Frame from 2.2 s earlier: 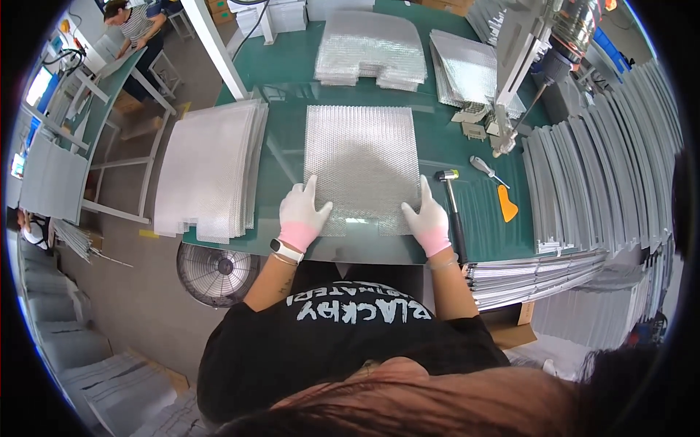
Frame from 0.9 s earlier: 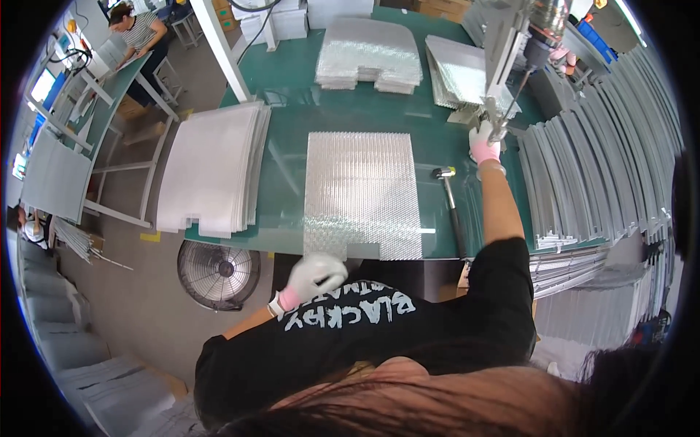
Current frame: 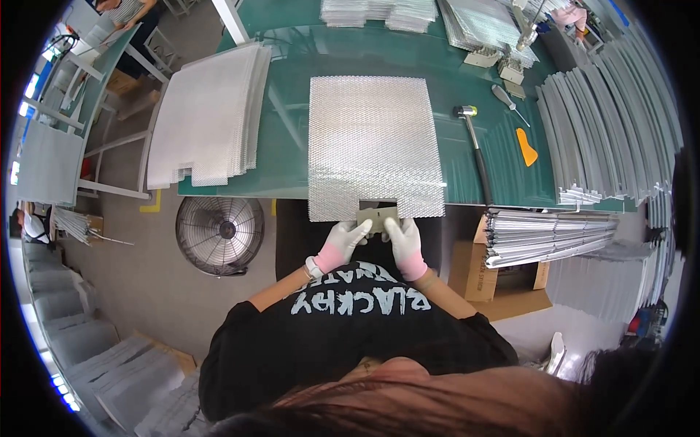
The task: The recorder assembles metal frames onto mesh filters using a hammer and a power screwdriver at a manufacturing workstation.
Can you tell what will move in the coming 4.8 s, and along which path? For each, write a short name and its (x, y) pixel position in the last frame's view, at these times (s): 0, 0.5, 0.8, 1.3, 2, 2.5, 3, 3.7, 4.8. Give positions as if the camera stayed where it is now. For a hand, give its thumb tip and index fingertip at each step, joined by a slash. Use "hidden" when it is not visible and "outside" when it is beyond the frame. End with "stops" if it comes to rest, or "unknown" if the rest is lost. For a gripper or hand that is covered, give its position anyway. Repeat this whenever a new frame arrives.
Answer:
notched metal mesh sheet: (374, 145) (374, 145) (374, 145) (383, 166) (373, 118) (374, 116) (374, 116) (374, 116) (367, 89)
gray-beige latch handle: (377, 219) (379, 216) (381, 215) (416, 235) (391, 194) (374, 167) (374, 167) (374, 167) (357, 135)
bendable aluminum frame strip: hidden hidden hidden hidden (553, 243) (470, 253) (384, 264) (367, 265) (420, 250)
left hand: (367, 219)/(373, 225) (364, 220)/(380, 223) (389, 197)/(401, 177) (414, 213)/(425, 184) (397, 198)/(411, 177) (426, 244)/(431, 232) (188, 170)/(224, 180) (268, 175)/(298, 185) (416, 137)/(419, 136)
right hand: (391, 217)/(383, 219) (402, 212)/(392, 215) (392, 215)/(374, 219) (425, 221)/(418, 218) (498, 254)/(496, 248) (363, 250)/(373, 238) (531, 275)/(521, 281) (557, 100)/(547, 104) (427, 188)/(431, 162)

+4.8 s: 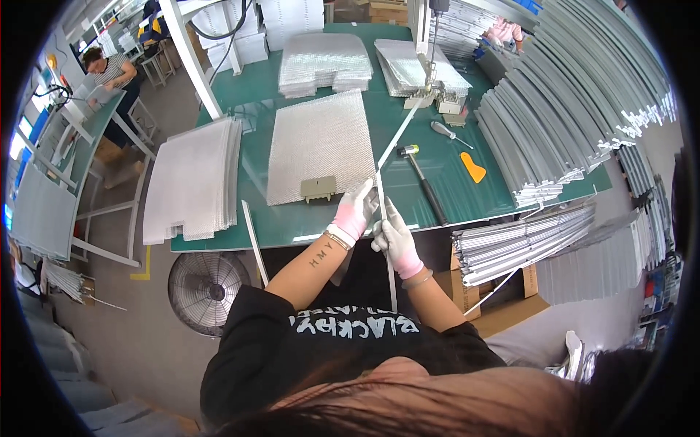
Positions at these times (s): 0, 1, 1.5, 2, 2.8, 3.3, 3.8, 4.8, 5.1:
notched metal mesh sheet: (322, 147) (324, 146) (319, 152) (333, 130) (284, 54) (307, 16) (311, 100) (317, 163) (308, 157)
gray-beige latch handle: (318, 188) (323, 186) (327, 189) (344, 196) (300, 174) (311, 119) (315, 175) (317, 206) (308, 199)
bendable aluminum frame strip: (390, 279) (398, 269) (399, 259) (408, 257) (323, 258) (316, 211) (318, 211) (318, 210) (307, 202)
left hand: (368, 181)/(371, 180) (375, 182)/(382, 186) (262, 198)/(260, 188) (286, 203)/(274, 177) (208, 193)/(214, 179) (239, 124)/(235, 124) (254, 174)/(251, 148) (255, 189)/(250, 172) (224, 158)/(226, 133)
right hand: (385, 222)/(386, 200) (386, 209)/(385, 187) (373, 176)/(373, 176) (401, 184)/(395, 178) (386, 140)/(402, 154) (388, 106)/(398, 118) (387, 150)/(385, 126) (386, 162)/(386, 147) (404, 127)/(398, 112)

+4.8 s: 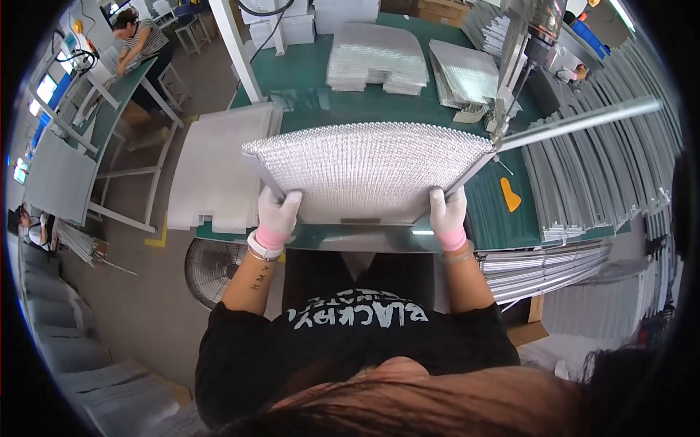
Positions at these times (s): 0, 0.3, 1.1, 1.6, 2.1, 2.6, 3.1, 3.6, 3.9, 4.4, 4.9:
notched metal mesh sheet: (364, 175) (362, 177) (375, 290) (372, 288) (371, 205) (370, 196) (366, 180) (358, 191) (347, 193) (349, 181) (344, 180)
gray-beige latch handle: (360, 221) (359, 224) (363, 226) hidden hidden hidden (364, 211) (360, 221) (353, 226) (342, 229) (340, 229)
bendable aluminum frame strip: (360, 225) (358, 229) (363, 219) (417, 218) (374, 229) (372, 211) (364, 217) (360, 226) (353, 231) (342, 234) (340, 234)
left hand: (296, 193)/(292, 174) (273, 169)/(277, 140) (298, 245)/(318, 235) (395, 237)/(408, 222) (243, 230)/(290, 200) (286, 198)/(285, 197) (269, 171)/(271, 164) (288, 183)/(288, 170) (300, 172)/(267, 143) (290, 144)/(258, 119) (280, 139)/(260, 118)
right hand: (434, 187)/(437, 171) (464, 162)/(460, 145) (481, 319)/(472, 300) (488, 302)/(476, 289) (468, 179)/(465, 185) (475, 179)/(464, 174) (456, 164)/(507, 121) (450, 172)/(427, 153) (393, 173)/(369, 156) (392, 150)/(341, 125) (390, 149)/(342, 123)

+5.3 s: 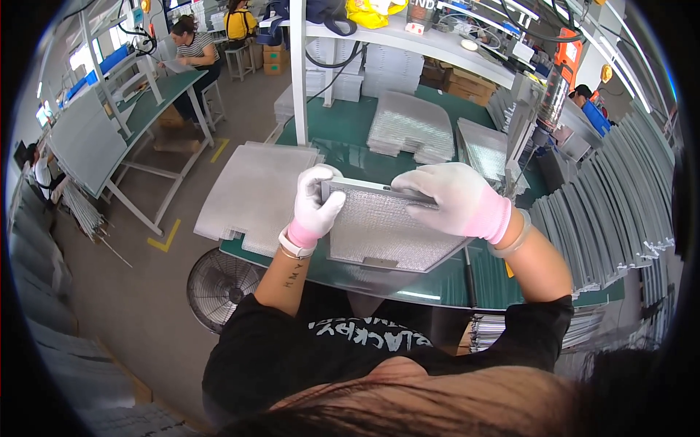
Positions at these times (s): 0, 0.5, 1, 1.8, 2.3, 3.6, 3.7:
notched metal mesh sheet: (388, 227) (432, 230) (410, 205) (412, 205) (414, 204) (409, 202) (409, 202)
gray-beige latch handle: (380, 262) (373, 218) (367, 181) stops
bendable aluminum frame strip: (378, 268) (429, 241) (413, 170) stops
yellow-tipped hammer with black grip: hidden (467, 258) (558, 255) (569, 240) (587, 252) (507, 262) (504, 263)
left hand: (338, 193)/(330, 176) (466, 212)/(488, 209) (486, 239)/(496, 208) (488, 229)/(498, 205) (490, 230)/(502, 200) (486, 235)/(494, 202) (487, 235)/(494, 205)
right hand: (418, 207)/(397, 186) (466, 279)/(475, 266) (547, 296)/(559, 268) (555, 284)/(570, 253) (560, 290)/(584, 261) (504, 301)/(511, 273) (501, 300)/(509, 273)

